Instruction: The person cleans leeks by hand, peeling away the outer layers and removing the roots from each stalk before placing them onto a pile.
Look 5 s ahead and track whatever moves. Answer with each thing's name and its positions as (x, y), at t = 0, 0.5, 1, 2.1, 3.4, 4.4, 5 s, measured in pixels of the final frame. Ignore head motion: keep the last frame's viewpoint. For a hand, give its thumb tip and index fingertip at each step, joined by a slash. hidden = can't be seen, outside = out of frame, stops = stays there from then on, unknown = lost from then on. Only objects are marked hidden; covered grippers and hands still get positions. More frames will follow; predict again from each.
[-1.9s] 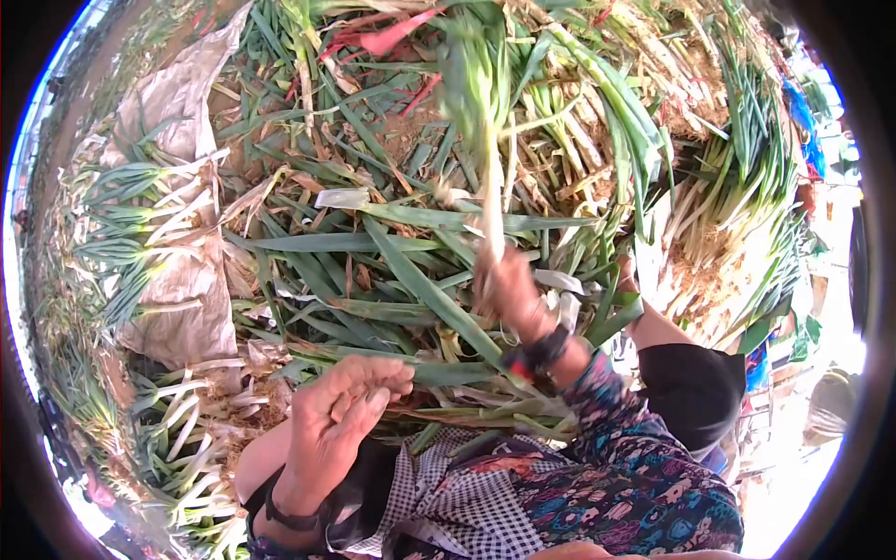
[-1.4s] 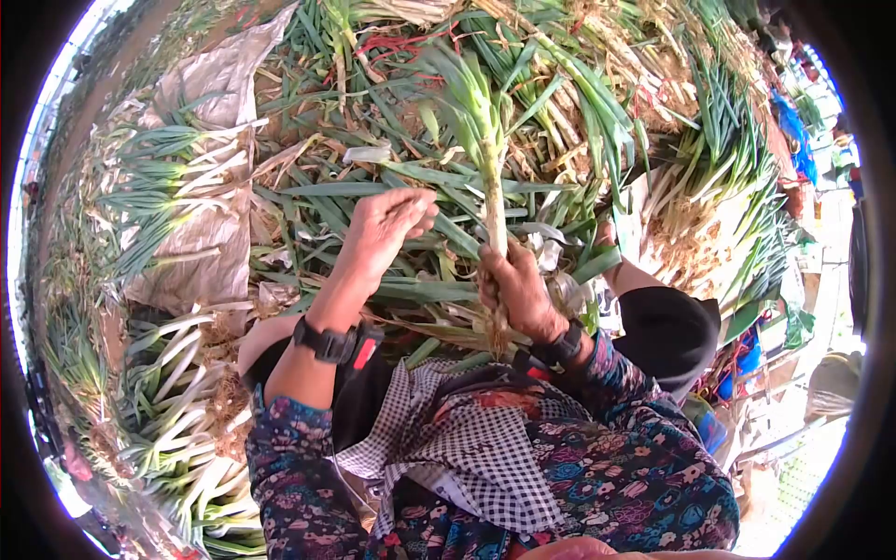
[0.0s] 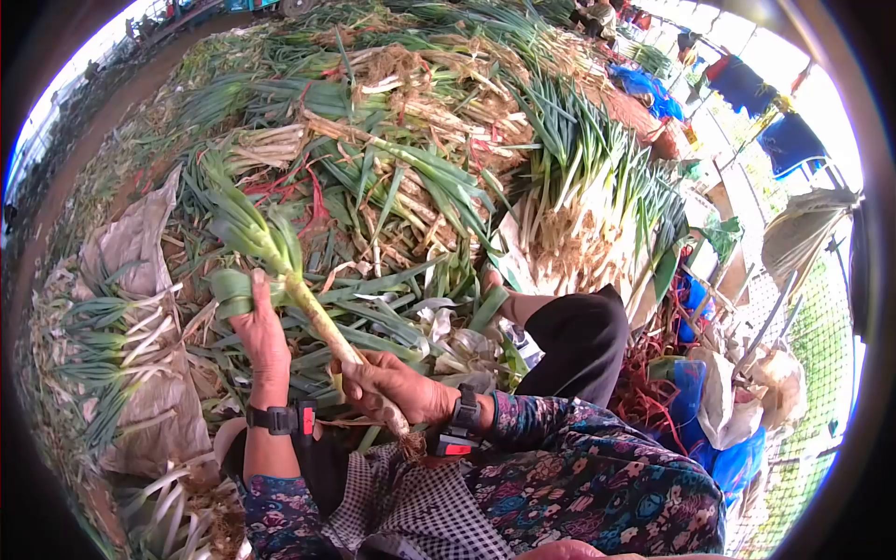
leek with thick white stalk: (300, 291) (314, 243) (323, 292) (313, 310) (239, 296) (237, 288) (270, 267)
left hand: (250, 275)/(244, 266) (234, 279)/(252, 290) (243, 250)/(261, 239) (277, 258)/(284, 254) (166, 282)/(181, 265) (233, 261)/(237, 273) (274, 249)/(281, 257)
right hand: (349, 370)/(338, 381) (343, 264)/(335, 277) (393, 346)/(382, 359) (320, 310)/(304, 300) (300, 310)/(298, 291) (336, 355)/(342, 348) (330, 354)/(338, 351)

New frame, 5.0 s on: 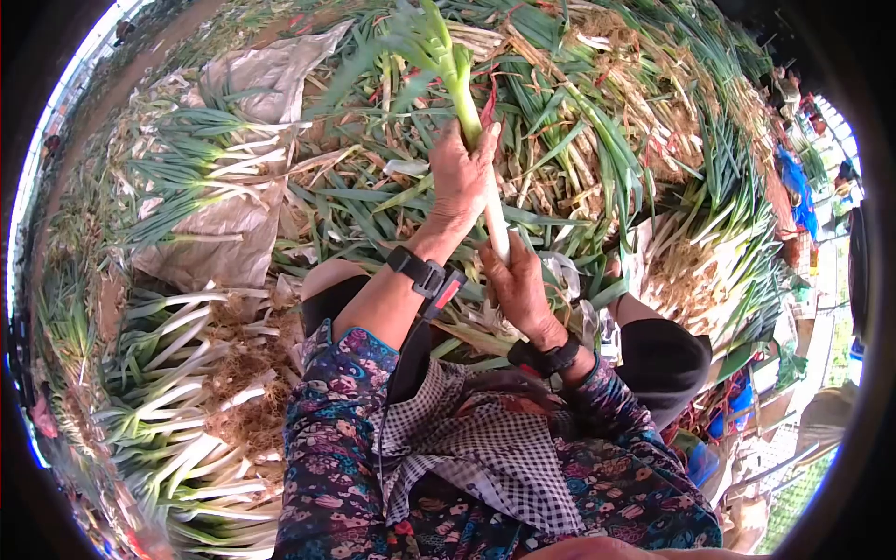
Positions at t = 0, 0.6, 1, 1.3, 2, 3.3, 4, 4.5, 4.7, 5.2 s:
leek with thick white stalk: (473, 137) (521, 135) (460, 140) (429, 177) (427, 178) (460, 175) (408, 174) (411, 185) (431, 180) (148, 270)
left hand: (491, 123)/(487, 135) (500, 169)/(504, 196) (401, 96)/(423, 102) (394, 109)/(427, 121) (393, 94)/(426, 107) (433, 99)/(466, 131) (353, 100)/(390, 124) (415, 144)/(420, 157) (441, 173)/(444, 181) (121, 249)/(126, 249)
right hand: (486, 251)/(490, 253) (527, 243)/(528, 246) (504, 234)/(519, 209) (482, 235)/(462, 215) (490, 267)/(495, 250) (526, 196)/(520, 206) (495, 294)/(497, 276) (446, 267)/(444, 258) (447, 281)/(446, 274) (502, 309)/(495, 306)

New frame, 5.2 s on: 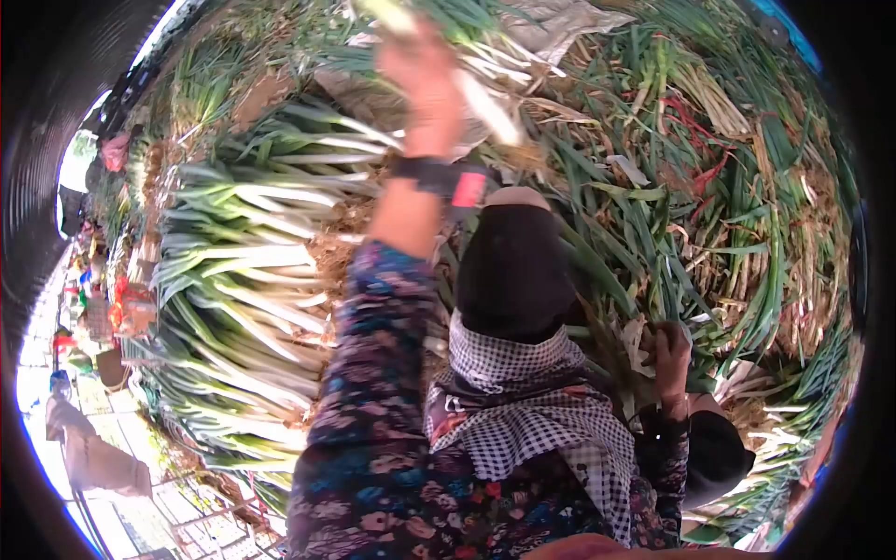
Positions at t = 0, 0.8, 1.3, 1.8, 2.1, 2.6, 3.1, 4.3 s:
leek with thick white stalk: (434, 59) outside hidden hidden hidden hidden hidden hidden
bunch of unpeeled leeks: (708, 98) (708, 98) (708, 98) (708, 98) (708, 98) (708, 98) (708, 98) (720, 116)
heap of loose leek leaves: (602, 217) (602, 217) (602, 217) (602, 217) (602, 217) (628, 166) (625, 224) (666, 216)
left hand: (422, 21)/(426, 26) outside/(426, 0) (700, 302)/(708, 293) (535, 124)/(525, 109) (538, 102)/(511, 91) (578, 133)/(571, 124) (655, 267)/(653, 270) (661, 135)/(639, 106)
right hand: (658, 333)/(654, 327) (623, 337)/(626, 332) (674, 293)/(673, 290) (652, 327)/(655, 324) (648, 323)/(653, 316) (648, 329)/(652, 321) (701, 248)/(703, 245) (734, 119)/(746, 113)

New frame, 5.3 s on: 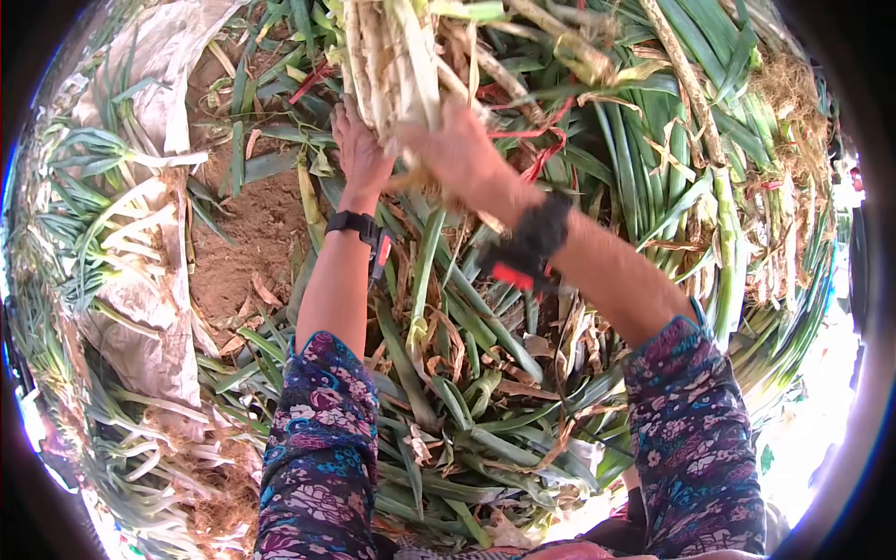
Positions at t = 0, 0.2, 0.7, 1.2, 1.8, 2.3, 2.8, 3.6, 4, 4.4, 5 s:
bunch of unpeeled leeks: (392, 59) (397, 85) (424, 82) (409, 110) (545, 296) (609, 373) (610, 428) stops
left hand: (399, 127)/(345, 92) (389, 130)/(344, 90) (395, 135)/(352, 89) (364, 99)/(348, 103) (565, 356)/(521, 313) (573, 434)/(564, 429) outside outside unknown
right hand: (402, 132)/(429, 121) (428, 199)/(445, 177) (469, 78)/(499, 72) (450, 108)/(450, 111) (642, 390)/(629, 358) (631, 476)/(638, 447) outside unknown

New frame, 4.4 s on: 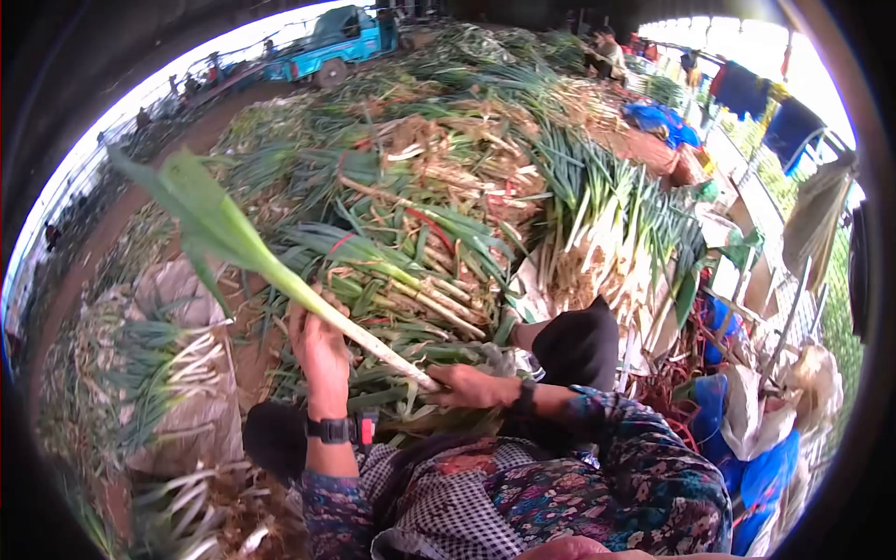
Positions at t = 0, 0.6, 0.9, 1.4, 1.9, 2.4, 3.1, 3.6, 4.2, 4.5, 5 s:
leek with long green leaves: (301, 291) (319, 277) (339, 271) (317, 319) (324, 332) (350, 330) (307, 332) (313, 346) (255, 336) (268, 333) (281, 338)
left hand: (319, 304)/(315, 288) (323, 303)/(312, 305) (372, 342)/(369, 335) (269, 287)/(270, 282) (288, 298)/(288, 298) (313, 303)/(317, 290) (266, 295)/(264, 288) (270, 303)/(266, 297) (197, 317)/(188, 307) (214, 311)/(214, 297) (221, 319)/(228, 303)
right hand: (432, 400)/(429, 383) (390, 365)/(391, 371) (398, 351)/(395, 366) (377, 370)/(377, 374) (324, 329)/(322, 320) (350, 341)/(349, 345) (335, 344)/(336, 329) (340, 365)/(334, 360) (386, 413)/(385, 407) (316, 353)/(315, 347) (327, 349)/(328, 351)

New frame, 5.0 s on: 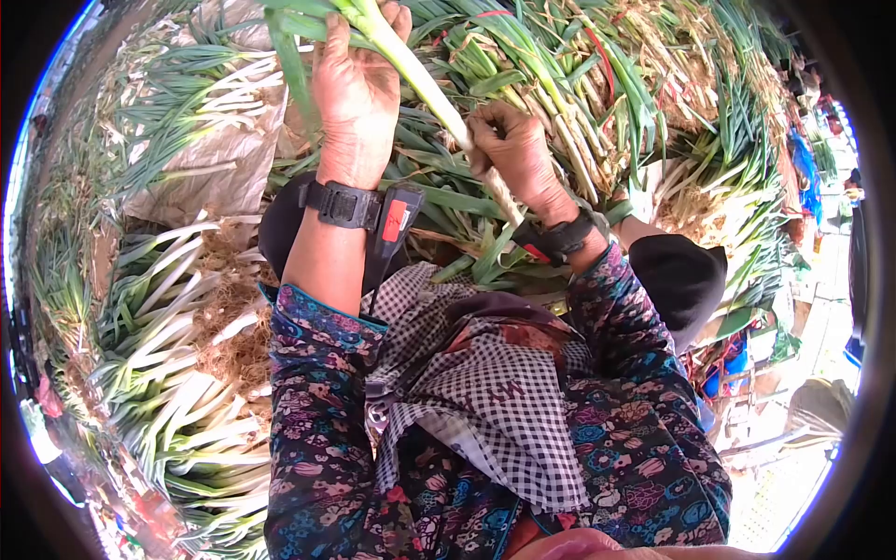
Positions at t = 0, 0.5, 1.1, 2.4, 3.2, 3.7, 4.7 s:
leek with long green leaves: (417, 78) (446, 87) (460, 82) (432, 75) (456, 87) (402, 74) (372, 93)
left hand: (327, 16)/outside (381, 13)/(408, 2) (419, 38)/(442, 29) (376, 11)/(437, 4) (428, 19)/(453, 16) outside (249, 8)/outside
right hand: (475, 125)/(471, 128) (461, 167)/(471, 155) (478, 160)/(485, 166) (472, 149)/(456, 156) (482, 130)/(486, 123) (487, 143)/(482, 131) (506, 161)/(505, 155)

